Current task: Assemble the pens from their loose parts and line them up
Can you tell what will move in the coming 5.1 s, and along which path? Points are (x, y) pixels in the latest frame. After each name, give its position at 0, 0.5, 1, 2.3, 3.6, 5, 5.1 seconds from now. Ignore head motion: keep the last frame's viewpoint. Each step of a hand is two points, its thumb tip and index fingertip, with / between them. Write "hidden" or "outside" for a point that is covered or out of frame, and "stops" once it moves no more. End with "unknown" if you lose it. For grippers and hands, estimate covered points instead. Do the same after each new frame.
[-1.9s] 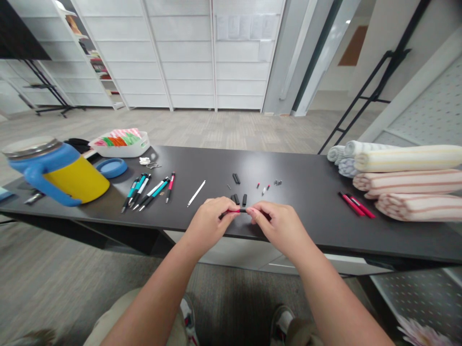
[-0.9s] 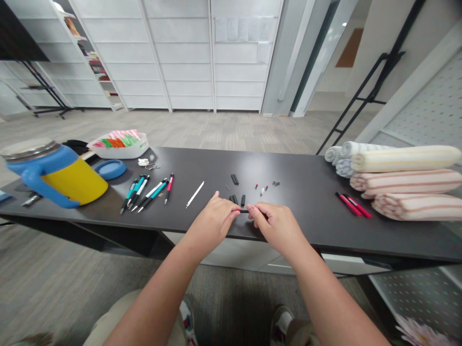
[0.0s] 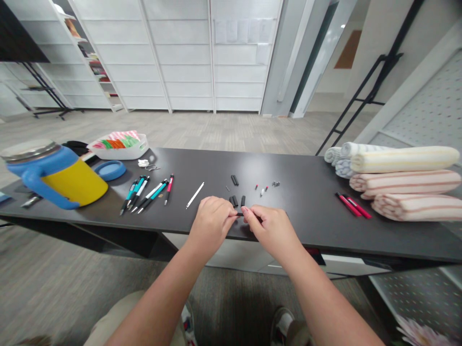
pink pen with black ends: (236, 213) (236, 213) (238, 210) (217, 206) (217, 193) stops
left hand: (236, 215)/(234, 219) (239, 215)/(238, 214) (238, 214)/(241, 209) (217, 193)/(220, 190) (213, 189)/(207, 187) stops
right hand: (243, 210)/(252, 228) (246, 207)/(255, 226) (248, 205)/(253, 223) (271, 192)/(266, 185) (243, 207)/(241, 205) (240, 208)/(238, 214) (238, 210)/(238, 216)

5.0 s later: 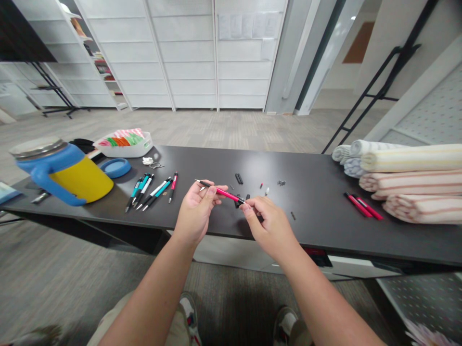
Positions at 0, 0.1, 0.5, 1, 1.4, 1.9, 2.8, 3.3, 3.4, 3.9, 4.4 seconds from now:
pink pen with black ends: (221, 192) (221, 192) (222, 192) (221, 192) (220, 192) (220, 192) (218, 194) (217, 194) (217, 194) (194, 189) (211, 191)
left hand: (218, 187)/(212, 186) (218, 187)/(212, 186) (218, 188)/(212, 186) (218, 188)/(212, 186) (218, 187)/(212, 186) (217, 187)/(211, 185) (215, 186)/(213, 184) (213, 187)/(211, 185) (212, 186)/(211, 184) (195, 178)/(201, 178) (216, 191)/(219, 190)
right hand: (245, 207)/(243, 213) (244, 208)/(243, 215) (247, 204)/(246, 210) (246, 205)/(243, 211) (246, 205)/(244, 212) (243, 207)/(243, 216) (239, 214)/(236, 223) (239, 217)/(234, 224) (238, 219)/(234, 225) (251, 205)/(252, 197) (247, 206)/(250, 199)

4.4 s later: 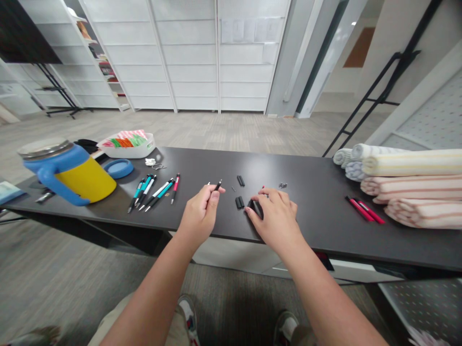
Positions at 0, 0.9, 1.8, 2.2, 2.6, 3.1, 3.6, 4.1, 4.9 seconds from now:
pink pen with black ends: (214, 192) (239, 205) (238, 209) (240, 208) (236, 212) (233, 214) stops
black rubber pen grip: (250, 204) (258, 202) (248, 207) (251, 207) (247, 210) (245, 213) (242, 213) stops
left hand: (219, 193)/(221, 192) (237, 210)/(241, 203) (238, 214)/(240, 208) (238, 214)/(239, 210) (245, 224)/(238, 213) (245, 224)/(238, 212) (244, 224)/(237, 212) (243, 222)/(236, 212) (240, 220)/(235, 211)
right hand: (249, 208)/(252, 201) (263, 206)/(257, 202) (256, 210)/(249, 203) (259, 208)/(268, 202) (255, 212)/(266, 200) (252, 215)/(263, 200) (249, 215)/(261, 201) (248, 214)/(260, 202) (245, 216)/(256, 205)

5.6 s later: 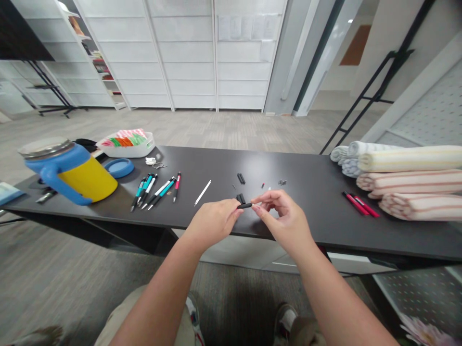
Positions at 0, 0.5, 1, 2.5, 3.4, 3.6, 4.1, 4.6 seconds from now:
pink pen with black ends: (238, 207) (203, 200) (192, 195) (236, 207) (244, 208) stops
black rubber pen grip: (245, 206) (224, 189) (216, 183) (244, 204) (248, 207) stops
left hand: (240, 212)/(234, 217) (226, 194)/(229, 203) (219, 189)/(224, 198) (241, 209)/(240, 208) (240, 212)/(241, 209) (241, 212)/(242, 210) (242, 211)/(243, 209) (240, 210)/(243, 206)
right hand: (256, 207)/(259, 202) (251, 183)/(245, 180) (246, 176)/(243, 178) (257, 205)/(257, 203) (256, 206)/(257, 217) (254, 208)/(256, 217) (254, 209)/(262, 223) (254, 210)/(261, 224)

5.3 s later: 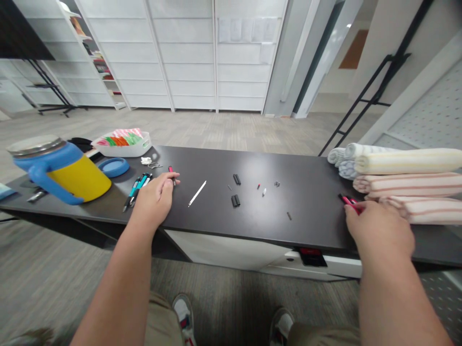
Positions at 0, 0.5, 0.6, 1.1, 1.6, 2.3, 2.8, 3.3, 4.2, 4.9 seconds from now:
pink pen with black ends: (173, 179) (177, 178) (176, 179) (183, 181) stops
pink pen barrel with black end: (349, 203) (308, 187) (286, 193) (254, 208) (253, 207) (256, 206) (272, 196) (265, 194) (235, 200) (235, 201)
white pen refill: (197, 193) (197, 193) (197, 193) (200, 191) (199, 189) (224, 179) (230, 186) (232, 189) (226, 184) (226, 184)
left hand: (169, 181)/(178, 177) (183, 190)/(182, 188) (185, 190)/(183, 190) (193, 196)/(191, 201) (191, 194)/(187, 196) (226, 194)/(226, 183) (232, 196)/(232, 196) (235, 201)/(237, 205) (231, 194)/(233, 196) (231, 194)/(232, 196)
right hand: (347, 206)/(354, 210) (311, 194)/(310, 192) (291, 200)/(288, 197) (259, 214)/(256, 212) (257, 214)/(255, 211) (260, 211)/(256, 208) (273, 204)/(273, 197) (268, 202)/(266, 200) (275, 199)/(278, 195) (268, 191)/(269, 195)

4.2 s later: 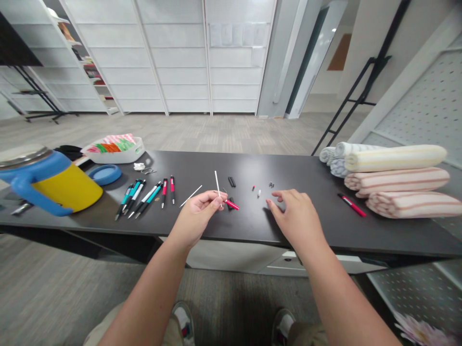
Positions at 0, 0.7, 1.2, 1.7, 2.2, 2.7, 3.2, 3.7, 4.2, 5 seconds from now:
pink pen barrel with black end: (230, 204) (229, 204) (230, 202) (233, 205) (237, 203) (243, 207) (230, 207) (230, 206) (234, 210) (234, 210)
white pen refill: (218, 188) (219, 188) (214, 186) (217, 188) (217, 189) (242, 214) (232, 201) (265, 199) (255, 201) (251, 204)
left hand: (224, 198)/(227, 200) (225, 198)/(227, 199) (221, 196)/(223, 198) (223, 199)/(226, 203) (222, 200)/(228, 202) (240, 223)/(243, 227) (236, 216)/(237, 224) (233, 214)/(241, 216) (233, 215)/(228, 220) (233, 215)/(225, 220)
right hand: (269, 201)/(273, 197) (262, 193)/(264, 196) (243, 208)/(242, 211) (235, 212)/(239, 210) (239, 208)/(239, 206) (241, 208)/(237, 205) (246, 216)/(229, 206) (261, 203)/(257, 207) (248, 206)/(246, 204) (252, 204)/(248, 209)

